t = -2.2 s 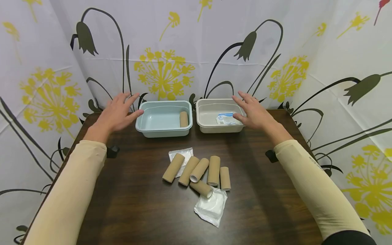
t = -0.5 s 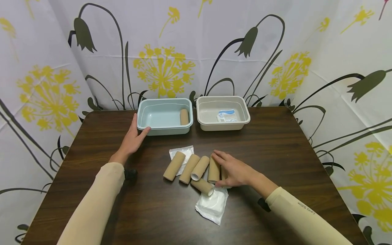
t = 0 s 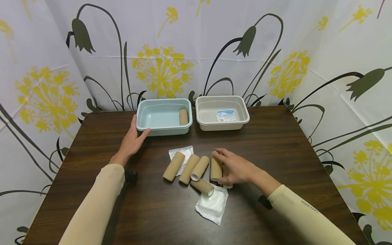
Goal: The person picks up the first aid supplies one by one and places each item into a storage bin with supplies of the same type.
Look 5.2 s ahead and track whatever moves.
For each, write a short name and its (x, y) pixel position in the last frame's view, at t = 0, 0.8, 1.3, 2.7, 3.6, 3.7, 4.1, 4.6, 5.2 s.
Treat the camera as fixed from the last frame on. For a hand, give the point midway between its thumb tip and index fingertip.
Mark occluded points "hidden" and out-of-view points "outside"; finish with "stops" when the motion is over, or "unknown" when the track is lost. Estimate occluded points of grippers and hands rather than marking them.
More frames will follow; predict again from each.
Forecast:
wide brown bandage roll: (216, 167) (195, 133) (182, 115) (161, 119) stops
short brown bandage roll: (227, 178) (227, 178) (227, 178) (227, 178) (225, 175) (225, 175) (227, 176) (227, 176) (217, 166)
right hand: (207, 166) (186, 133) (175, 115) (190, 148) (216, 171) (217, 172) (221, 172) (221, 172) (211, 161)

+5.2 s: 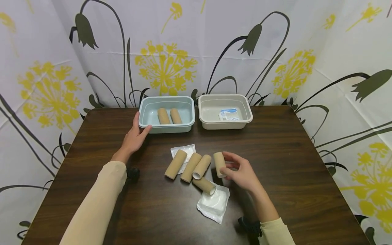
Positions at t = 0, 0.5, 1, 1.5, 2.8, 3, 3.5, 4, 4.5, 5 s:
short brown bandage roll: (220, 165) (202, 137) (192, 118) (187, 110) (187, 117) stops
brown bandage roll with white core: (202, 167) (202, 167) (202, 167) (202, 167) (202, 167) (202, 167) (201, 167) (202, 167) (201, 163) (196, 151)
right hand: (214, 160) (196, 133) (186, 114) (183, 109) (191, 153) (192, 161) (193, 166) (193, 166) (193, 161) (189, 149)

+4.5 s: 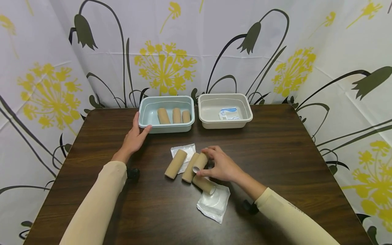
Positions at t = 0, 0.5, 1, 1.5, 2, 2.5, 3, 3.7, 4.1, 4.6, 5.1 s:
brown bandage roll with white core: (200, 163) (196, 150) (189, 132) (180, 117) (178, 114) (175, 108) (169, 113) stops
right hand: (192, 160) (189, 149) (181, 132) (173, 117) (170, 113) (168, 119) (171, 126) (191, 165) (190, 183) (193, 184) (196, 183)

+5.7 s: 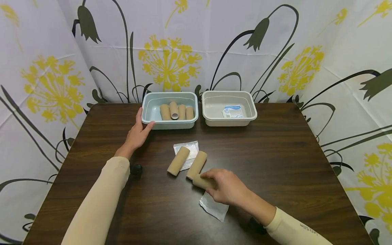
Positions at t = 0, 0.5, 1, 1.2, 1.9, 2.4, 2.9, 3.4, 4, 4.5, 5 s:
slim brown bandage roll: (204, 182) (196, 159) (186, 138) (180, 130) (173, 110) (157, 116) stops
right hand: (196, 182) (192, 158) (181, 138) (176, 129) (168, 111) (165, 111) (173, 125) (182, 148) (173, 158) (173, 158) (172, 162)

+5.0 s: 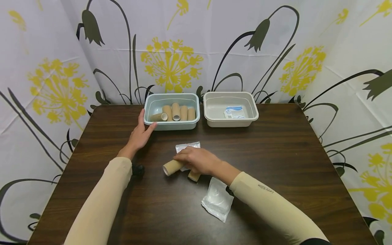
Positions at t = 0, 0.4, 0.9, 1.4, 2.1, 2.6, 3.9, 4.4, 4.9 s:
long brown bandage roll: (176, 165) (176, 152) (187, 120) (194, 107) (193, 105) (188, 109) stops
long brown bandage roll: (195, 174) (195, 174) (195, 174) (195, 174) (195, 174) (195, 174) (201, 169) (199, 168) (199, 164)
right hand: (173, 162) (171, 153) (181, 121) (187, 108) (187, 106) (188, 110) (186, 166) (187, 168) (189, 162)

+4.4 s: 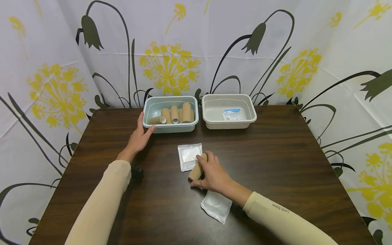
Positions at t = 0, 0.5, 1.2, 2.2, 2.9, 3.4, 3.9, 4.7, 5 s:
long brown bandage roll: (198, 168) (198, 164) (196, 158) (186, 130) (177, 114) (177, 114) (172, 113) (169, 114) (169, 114)
right hand: (186, 169) (188, 164) (186, 158) (176, 130) (169, 116) (171, 117) (168, 120) (172, 127) (185, 141)

